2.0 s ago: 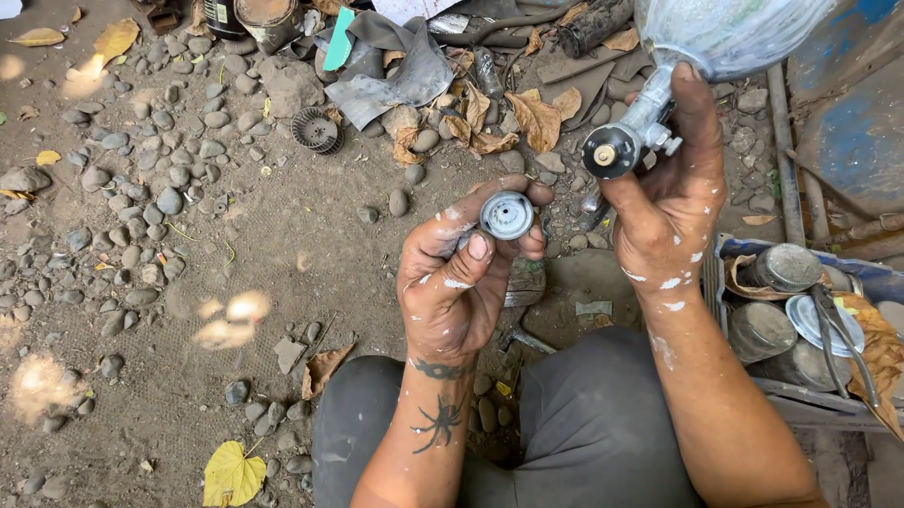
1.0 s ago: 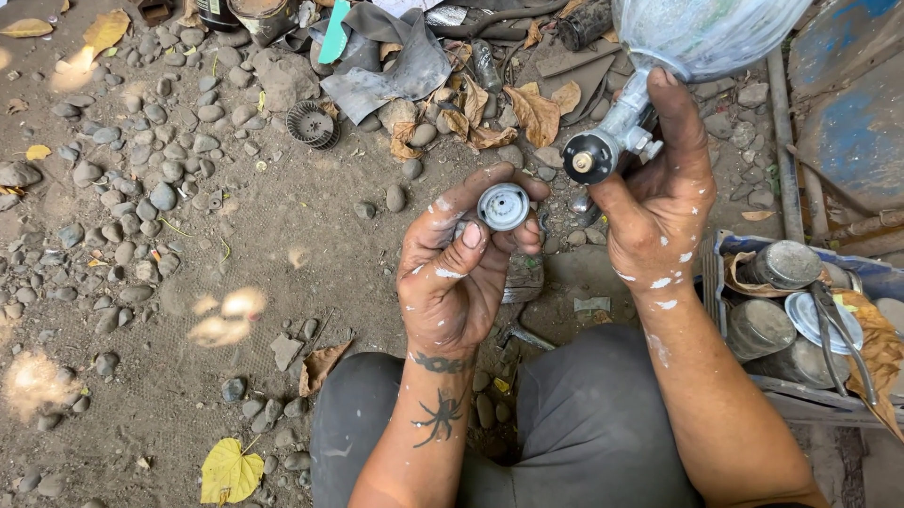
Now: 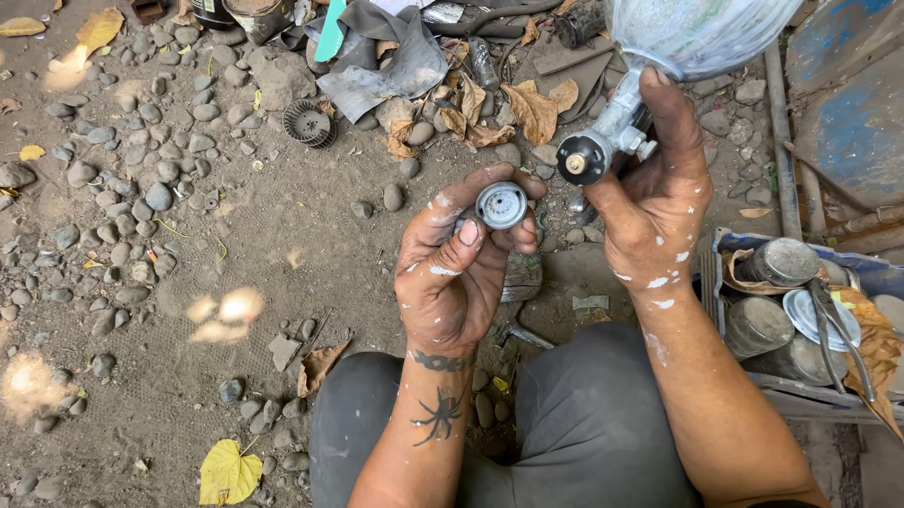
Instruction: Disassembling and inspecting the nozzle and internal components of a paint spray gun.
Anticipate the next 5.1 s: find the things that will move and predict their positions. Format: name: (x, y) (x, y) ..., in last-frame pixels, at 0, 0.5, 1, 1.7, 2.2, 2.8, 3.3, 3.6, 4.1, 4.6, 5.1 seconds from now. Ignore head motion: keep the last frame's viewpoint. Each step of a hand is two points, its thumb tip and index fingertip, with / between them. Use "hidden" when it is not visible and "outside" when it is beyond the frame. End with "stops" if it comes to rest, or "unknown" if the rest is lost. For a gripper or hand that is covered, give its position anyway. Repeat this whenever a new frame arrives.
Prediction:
paint spray gun with cup: (643, 68) (633, 72) (632, 73) (585, 100) (585, 107) (606, 104) (598, 97) (595, 94) (601, 101) (606, 102) (587, 104)
round metal air cap: (500, 205) (500, 205) (502, 208) (501, 204) (516, 225) (510, 211) (504, 202) (502, 200) (512, 198) (517, 193) (545, 214)
left hand: (471, 226)/(501, 179) (472, 232)/(499, 182) (498, 240)/(493, 189) (484, 237)/(495, 181) (510, 263)/(515, 210) (493, 238)/(507, 201) (498, 234)/(501, 184) (508, 234)/(497, 188) (524, 233)/(494, 180) (533, 225)/(499, 177) (563, 239)/(511, 192)
right hand: (593, 179)/(647, 99) (579, 179)/(632, 104) (574, 183)/(642, 98) (557, 215)/(606, 121) (545, 224)/(602, 129) (532, 199)/(586, 131) (524, 192)/(575, 122) (522, 186)/(564, 119) (556, 183)/(558, 123) (552, 182)/(555, 123) (518, 214)/(572, 136)

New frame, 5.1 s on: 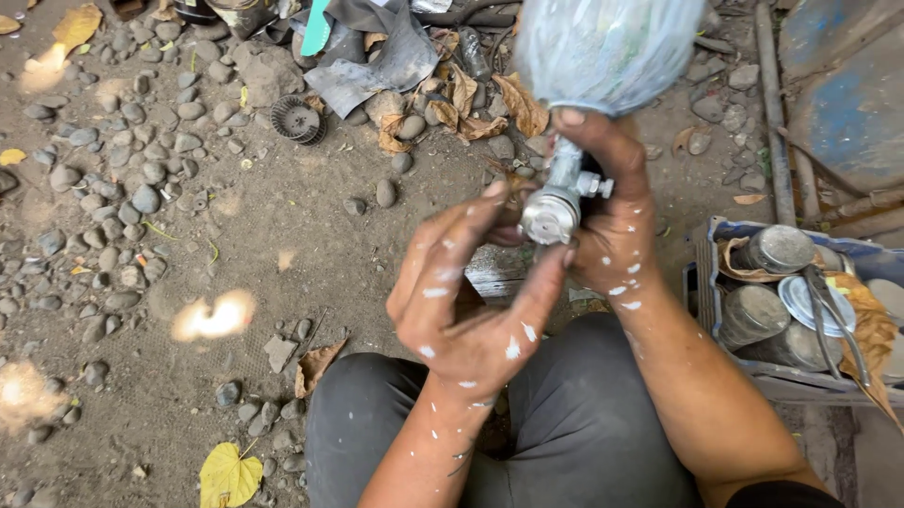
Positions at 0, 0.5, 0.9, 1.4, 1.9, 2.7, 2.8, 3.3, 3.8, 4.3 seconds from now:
paint spray gun with cup: (586, 102) (568, 110) (573, 109) (553, 95) (534, 80) (512, 105) (515, 105) (561, 102) (632, 94) (771, 124)
round metal air cap: (547, 219) (568, 240) (583, 242) (554, 218) (532, 196) (512, 197) (512, 191) (562, 188) (608, 180) (703, 170)
left hand: (565, 243)/(512, 197) (581, 263)/(547, 215) (595, 261)/(559, 211) (582, 230)/(538, 183) (553, 208)/(511, 166) (525, 210)/(492, 167) (525, 209)/(495, 165) (552, 210)/(546, 172) (625, 198)/(595, 168) (699, 176)/(674, 137)
right hand: (517, 216)/(571, 135) (529, 210)/(572, 159) (523, 222)/(573, 153) (535, 200)/(555, 131) (502, 181)/(528, 128) (516, 223)/(499, 150) (513, 219)/(499, 149) (555, 218)/(546, 148) (568, 210)/(603, 139) (665, 174)/(736, 133)

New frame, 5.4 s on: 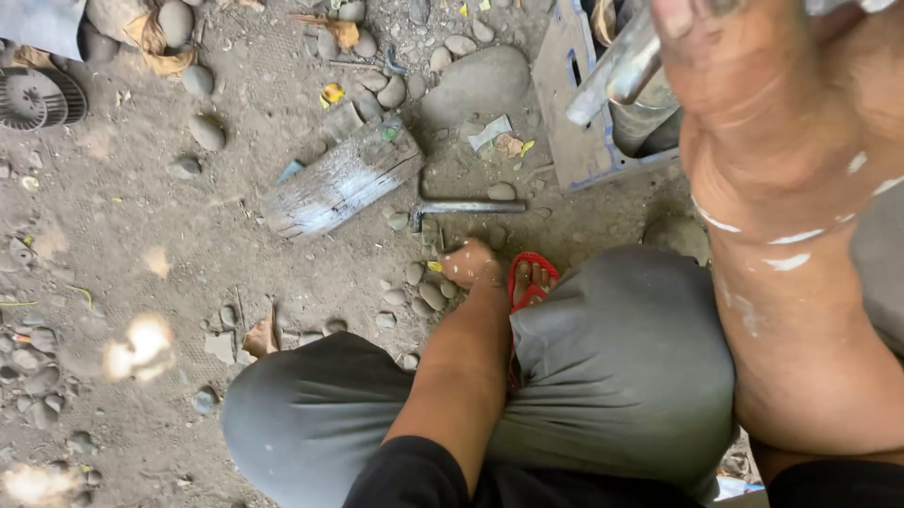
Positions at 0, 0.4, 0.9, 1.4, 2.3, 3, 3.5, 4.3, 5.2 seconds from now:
paint spray gun with cup: (629, 63) outside outside outside outside outside outside hidden hidden
round metal air cap: (300, 56) (267, 121) (468, 0) (371, 16) (471, 41) (481, 120) (29, 161) hidden hidden
round pale blue cup lid: (721, 27) (721, 27) (721, 27) (721, 27) (721, 27) (721, 27) (749, 26) (164, 263) hidden
metal pliers: (731, 35) (731, 35) (731, 35) (731, 35) (731, 35) (757, 12) (510, 143) (153, 332) hidden
left hand: (464, 236)/(443, 255) (558, 90)/(548, 104) (435, 245)/(421, 242) (452, 236)/(440, 237) (444, 198)/(414, 198) outside (728, 31)/outside (117, 303)/(182, 299) unknown
right hand: (454, 120)/(560, 10) (291, 173)/outside (443, 66)/outside (395, 77)/outside (444, 111)/outside (469, 180)/outside (449, 186)/(435, 55) unknown

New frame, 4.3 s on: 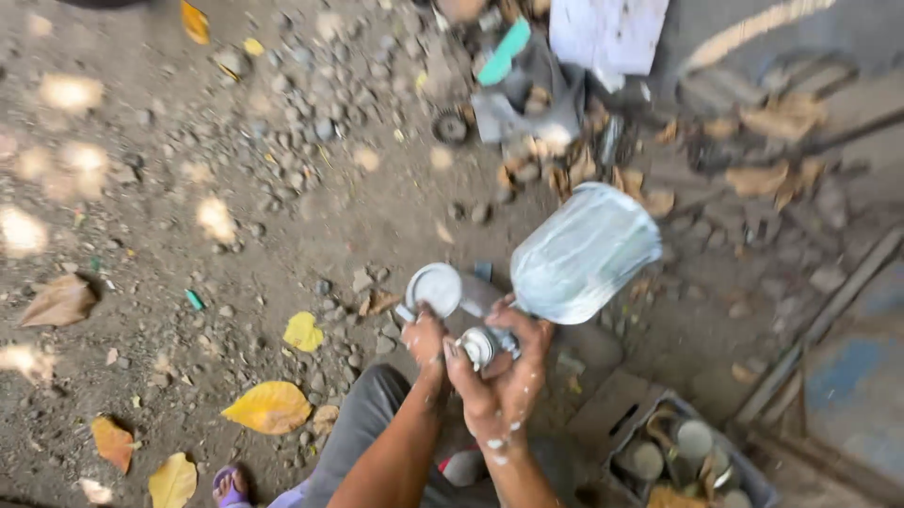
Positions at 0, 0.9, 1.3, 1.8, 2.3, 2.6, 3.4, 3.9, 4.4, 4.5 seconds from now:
paint spray gun with cup: (558, 282) outside outside outside outside outside outside hidden hidden hidden
round metal air cap: (476, 347) outside outside outside outside outside outside hidden hidden hidden
round pale blue cup lid: (434, 289) outside outside outside outside outside outside outside outside outside
metal pliers: (410, 315) outside outside outside outside outside outside outside outside outside
left hand: (421, 300)/(435, 322) outside outside outside outside outside outside outside outside outside
right hand: (456, 349)/(494, 316) outside outside outside outside outside outside unknown

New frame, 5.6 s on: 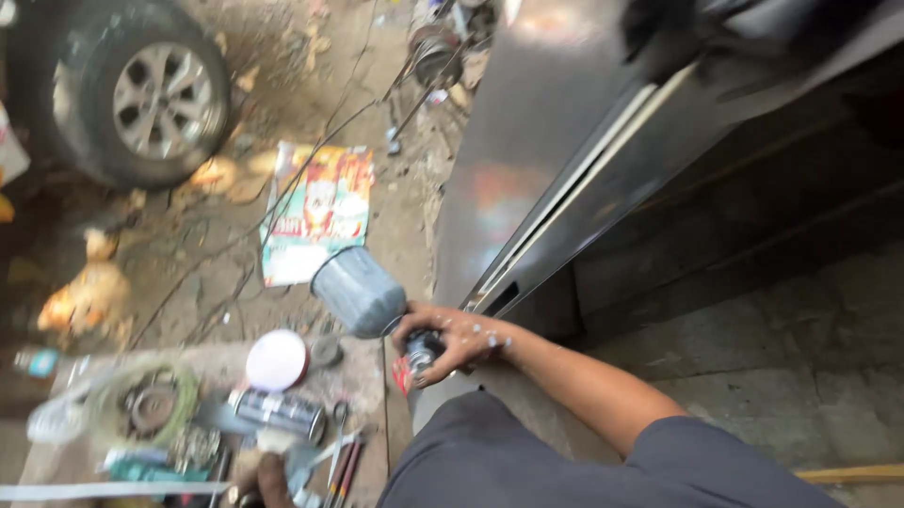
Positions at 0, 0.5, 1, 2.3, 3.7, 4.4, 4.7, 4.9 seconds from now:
paint spray gun with cup: (379, 310) (395, 274) hidden (328, 276) (251, 335) (281, 292) stops
round metal air cap: (420, 361) (417, 328) hidden (367, 304) (291, 384) (311, 343) stops
metal retaining ring: hidden hidden hidden hidden (272, 398) (298, 341) stops
right hand: (425, 389)/(402, 356) (417, 353)/(397, 310) (430, 304)/(402, 287) (376, 320)/(352, 299) (304, 402)/(267, 371) (319, 366)/(285, 328) (313, 374)/(282, 324) (310, 374)/(280, 325)

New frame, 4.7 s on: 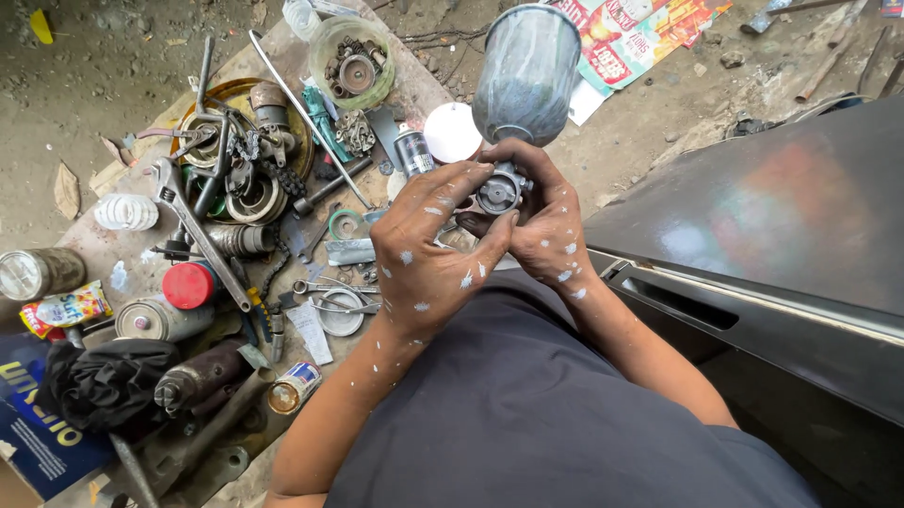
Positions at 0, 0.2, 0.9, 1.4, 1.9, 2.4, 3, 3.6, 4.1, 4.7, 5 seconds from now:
paint spray gun with cup: (520, 120) (519, 116) (505, 110) (498, 115) (490, 123) (495, 121) (508, 116) (441, 138) (414, 142) (420, 155) (414, 162)
round metal air cap: (497, 192) (496, 191) (496, 186) (497, 191) (490, 202) (489, 200) (498, 198) (450, 227) (469, 222) (471, 222) (461, 211)
metal retaining ring: (496, 193) (495, 192) (493, 188) (497, 192) (483, 207) (485, 205) (496, 202) (450, 228) (457, 227) (446, 230) (489, 188)
left hand: (502, 216)/(483, 166) (503, 216)/(483, 166) (508, 213)/(481, 159) (477, 232)/(453, 119) (486, 222)/(480, 186) (501, 228)/(482, 188) (518, 230)/(482, 169) (403, 206)/(441, 162) (420, 222)/(429, 160) (425, 226)/(437, 175) (421, 215)/(429, 173)
right hand: (467, 226)/(489, 153) (465, 221)/(487, 150) (471, 216)/(484, 142) (471, 207)/(482, 140) (481, 220)/(475, 155) (487, 224)/(476, 153) (472, 233)/(486, 149) (442, 269)/(428, 163) (445, 261)/(444, 192) (436, 261)/(416, 182) (467, 204)/(486, 140)

